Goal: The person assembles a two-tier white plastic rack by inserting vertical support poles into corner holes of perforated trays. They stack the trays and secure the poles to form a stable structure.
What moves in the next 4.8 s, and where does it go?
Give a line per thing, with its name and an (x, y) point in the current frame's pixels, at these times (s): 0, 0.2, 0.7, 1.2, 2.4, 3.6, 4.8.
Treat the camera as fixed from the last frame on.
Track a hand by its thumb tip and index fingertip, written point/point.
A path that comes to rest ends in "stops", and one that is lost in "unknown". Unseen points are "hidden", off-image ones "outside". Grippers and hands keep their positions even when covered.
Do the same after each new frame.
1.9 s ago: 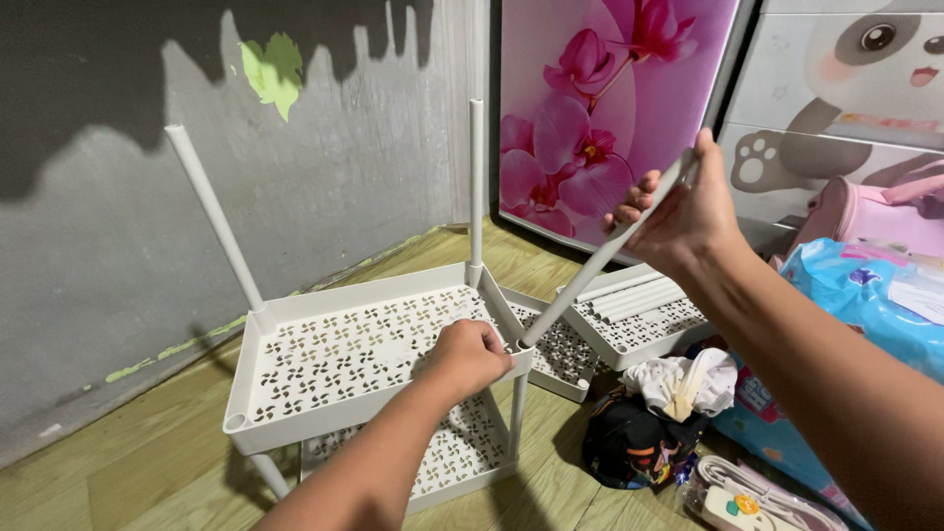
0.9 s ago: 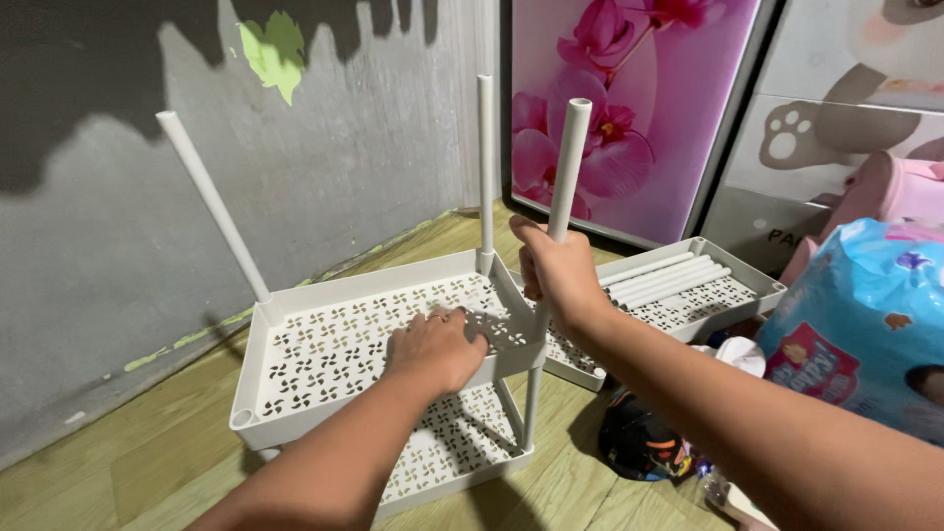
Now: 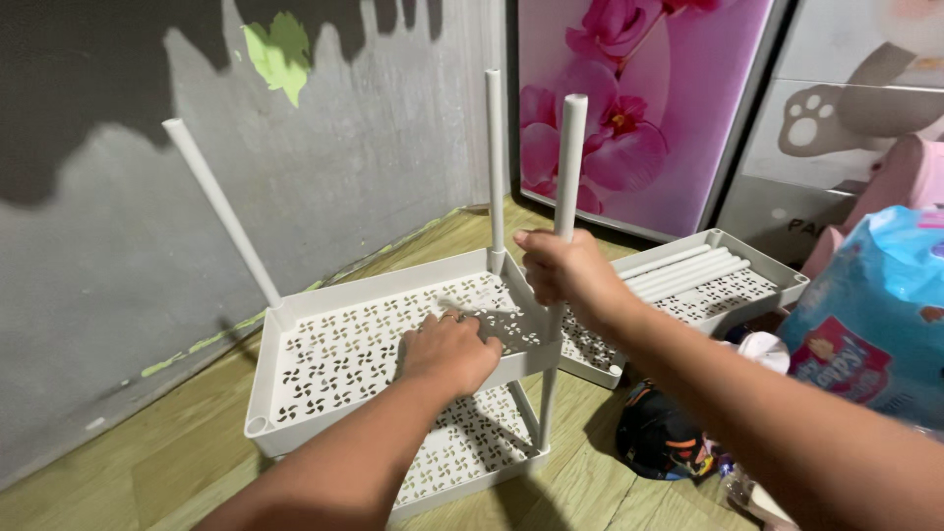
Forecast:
left hand: (490, 340)/(471, 332) (485, 343)/(470, 335) (487, 353)/(466, 353) (494, 339)/(472, 340) (498, 337)/(467, 292) (512, 323)/(472, 290) (530, 346)/(478, 289)
right hand: (518, 235)/(552, 262) (528, 219)/(540, 239) (539, 142)/(548, 180) (549, 169)/(574, 197) (545, 207)/(549, 225) (556, 171)/(586, 185) (543, 195)/(555, 228)

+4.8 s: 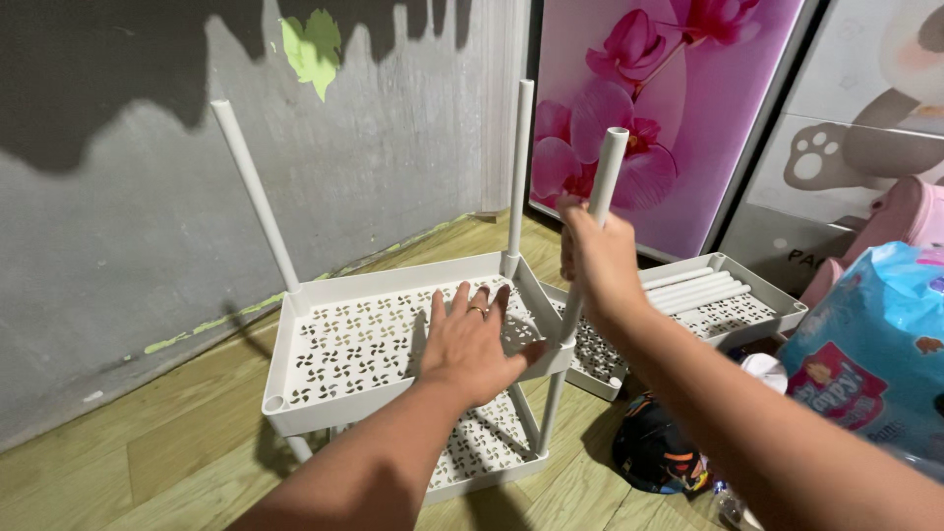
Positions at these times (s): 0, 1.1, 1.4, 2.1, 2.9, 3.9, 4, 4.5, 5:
white plastic two-tier rack: (413, 350) (414, 351) (416, 351) (415, 352) (417, 353) (444, 329) (442, 324) stops
white plastic support pole: (590, 242) (589, 246) (589, 246) (588, 251) (592, 243) (593, 183) (588, 184) (582, 191) (583, 182)
left hand: (541, 351)/(492, 293) (548, 358)/(497, 291) (549, 355)/(496, 296) (550, 355)/(495, 306) (553, 350)/(503, 301) (571, 283)/(516, 258) (568, 278)/(516, 260) stops
right hand: (563, 206)/(574, 237) (553, 230)/(571, 268) (552, 239)/(589, 269) (546, 290)/(573, 305) (559, 260)/(593, 284) (683, 344)/(676, 334) (677, 342)/(670, 330) (664, 341)/(648, 314) (654, 318)/(653, 315)

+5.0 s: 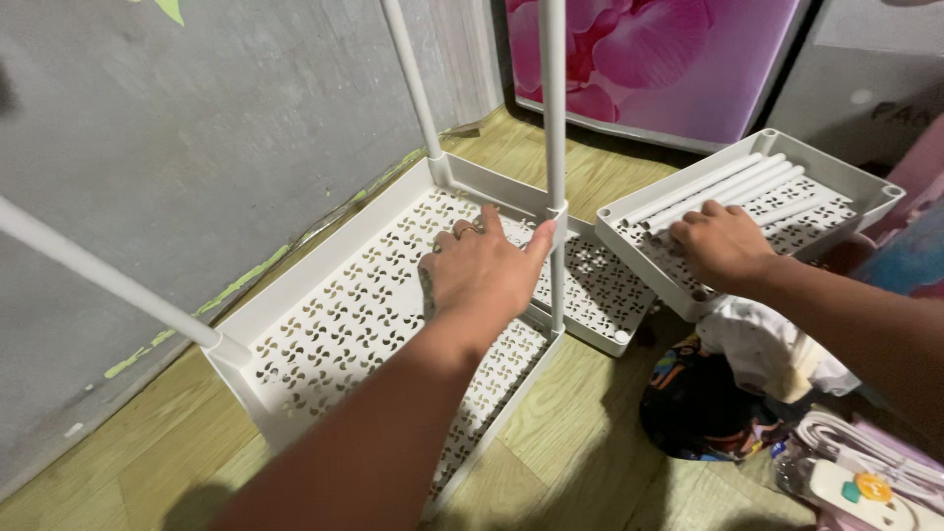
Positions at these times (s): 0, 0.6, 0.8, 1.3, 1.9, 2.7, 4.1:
white plastic two-tier rack: (388, 310) (396, 296) (392, 295) (375, 300) (408, 356) (413, 365) (416, 350)
white plastic support pole: (553, 81) (562, 49) (546, 59) (513, 94) (283, 132) (192, 138) (192, 138)
white plastic support pole: (758, 221) (759, 161) (821, 175) (839, 200) (753, 189) (619, 280) (584, 257)
left hand: (549, 223)/(481, 204) (536, 236)/(492, 223) (488, 303)/(470, 277) (373, 411)/(345, 400) (521, 372)/(524, 377) (511, 397)/(469, 354) (494, 421)/(459, 394)
right hand: (680, 245)/(679, 240) (831, 64)/(848, 52) (901, 29)/(890, 43) (889, 49)/(867, 63) outside/(837, 24) (597, 77)/(675, 163) (506, 234)/(574, 304)

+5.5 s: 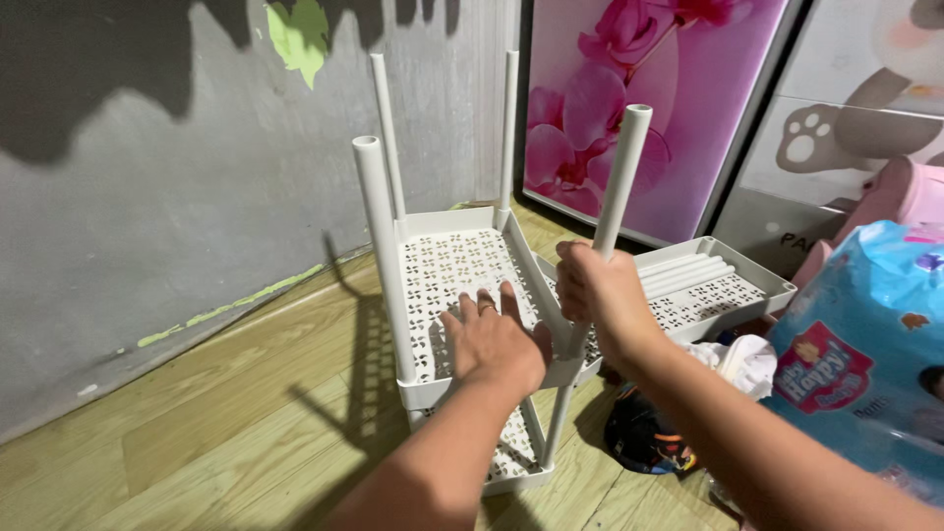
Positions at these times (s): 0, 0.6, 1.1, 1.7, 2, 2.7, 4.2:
left hand: (535, 336)/(494, 281) (540, 339)/(497, 291) (520, 362)/(487, 331) (525, 362)/(492, 329) (531, 343)/(497, 361) (536, 331)/(498, 285) (531, 339)/(495, 334)
right hand: (564, 246)/(588, 278) (580, 211)/(597, 250) (573, 215)/(592, 252) (585, 142)/(611, 176) (588, 158)/(625, 189) (607, 75)/(621, 129) (615, 98)/(641, 146)

